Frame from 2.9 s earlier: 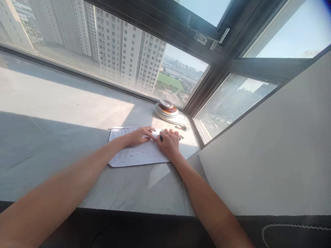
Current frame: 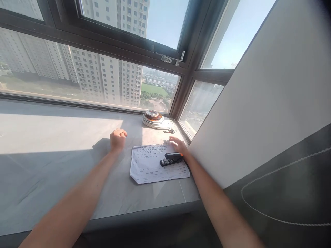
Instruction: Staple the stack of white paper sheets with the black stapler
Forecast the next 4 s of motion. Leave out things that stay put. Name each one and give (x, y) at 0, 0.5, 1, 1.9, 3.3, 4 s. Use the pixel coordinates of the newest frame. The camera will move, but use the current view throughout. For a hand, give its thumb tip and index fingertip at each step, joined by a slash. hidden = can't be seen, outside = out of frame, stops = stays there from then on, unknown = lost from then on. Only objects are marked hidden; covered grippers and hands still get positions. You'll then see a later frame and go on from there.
black stapler: (172, 159) (172, 159) (172, 159) (172, 159) (152, 152) (153, 151)
left hand: (122, 135)/(126, 137) (71, 156)/(66, 152) (26, 166)/(14, 161) (22, 166)/(12, 162) (144, 136)/(144, 141) (147, 138)/(148, 143)
right hand: (171, 142)/(168, 140) (167, 143)/(163, 140) (124, 142)/(117, 139) (156, 142)/(151, 135) (153, 161)/(147, 153) (152, 158)/(148, 154)

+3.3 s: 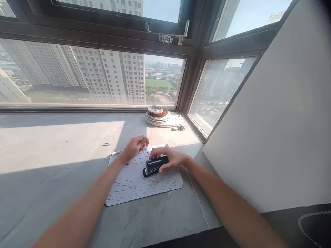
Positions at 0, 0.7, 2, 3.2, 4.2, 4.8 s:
left hand: (147, 140)/(148, 145) (150, 142)/(152, 148) (150, 146)/(155, 150) (150, 148)/(156, 150) (149, 148)/(156, 149) (152, 145)/(156, 150)
right hand: (159, 174)/(152, 162) (157, 168)/(153, 162) stops

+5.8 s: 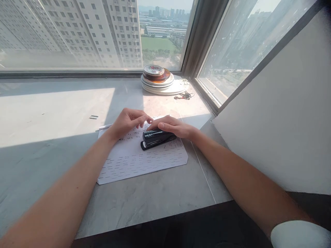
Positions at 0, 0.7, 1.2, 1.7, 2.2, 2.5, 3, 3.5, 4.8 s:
black stapler: (158, 138) (159, 138) (156, 131) (158, 131) (157, 130) (156, 130) (159, 105) (162, 110) (151, 139)
left hand: (148, 118)/(152, 123) (148, 118)/(150, 124) (147, 113)/(151, 119) (135, 100)/(149, 106) (132, 98)/(148, 108) (128, 96)/(145, 105) (136, 103)/(148, 106) (138, 106)/(143, 106) (140, 107)/(146, 113)
right hand: (156, 127)/(149, 136) (159, 121)/(148, 127) (152, 136)/(157, 132) (162, 104)/(165, 120) (160, 112)/(159, 123) (156, 136)/(152, 130) (161, 113)/(146, 108) (159, 114)/(154, 104) (181, 104)/(181, 106)

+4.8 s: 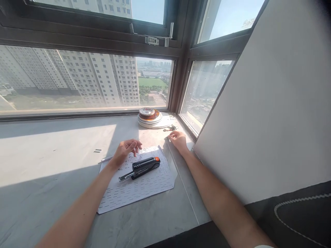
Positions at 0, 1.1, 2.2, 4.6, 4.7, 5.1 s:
black stapler: (145, 167) (145, 167) (142, 156) stops
refill staple strips: (97, 151) hidden (128, 154) hidden (132, 161) hidden
left hand: (137, 142)/(142, 146) (98, 151)/(100, 151) (128, 158)/(128, 152) unknown
right hand: (169, 136)/(170, 137) (151, 150)/(150, 152) (139, 160)/(141, 153) (141, 159)/(141, 148) (141, 158)/(141, 150) (141, 158)/(142, 154)

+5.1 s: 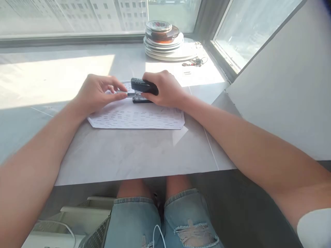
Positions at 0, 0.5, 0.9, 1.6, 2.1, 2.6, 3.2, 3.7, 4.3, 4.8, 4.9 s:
black stapler: (144, 90) (143, 90) (142, 90) (141, 89) (135, 97) (159, 64) (179, 72) (178, 72) (167, 72) (162, 69) (160, 73)
stack of white paper sheets: (137, 108) (137, 108) (137, 108) (137, 108) (137, 108) (137, 108) (131, 107) (130, 107) (130, 111) stops
left hand: (128, 95)/(126, 91) (125, 95)/(126, 94) (122, 96)/(124, 94) (121, 95)/(127, 96) (126, 98)/(124, 92) (123, 91)/(129, 82) (117, 91)/(124, 84) (115, 92)/(121, 86) (127, 103)/(137, 95) stops
right hand: (144, 94)/(146, 87) (142, 95)/(145, 90) (142, 95)/(144, 90) (143, 97)/(144, 91) (136, 103)/(139, 98) (161, 73)/(159, 66) (177, 78)/(173, 75) (178, 78)/(171, 74) (169, 81)/(162, 77) (160, 65)/(163, 82) (159, 68)/(162, 83)

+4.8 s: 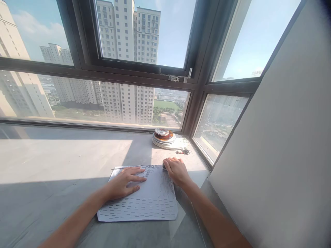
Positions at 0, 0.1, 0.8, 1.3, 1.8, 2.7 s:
black stapler: (167, 165) (165, 167) (176, 163) (149, 178) (180, 184) (180, 184)
stack of white paper sheets: (139, 194) (139, 193) (140, 193) (138, 196) (166, 193) (166, 193)
left hand: (139, 188)/(146, 180) (139, 187)/(146, 180) (139, 187)/(146, 180) (134, 169)/(136, 173) (125, 161)/(127, 167) (43, 208)/(46, 195)
right hand: (165, 161)/(166, 169) (164, 162)/(165, 170) (175, 162)/(176, 160) (147, 180)/(150, 177) (183, 159)/(180, 162) (177, 163)/(173, 159)

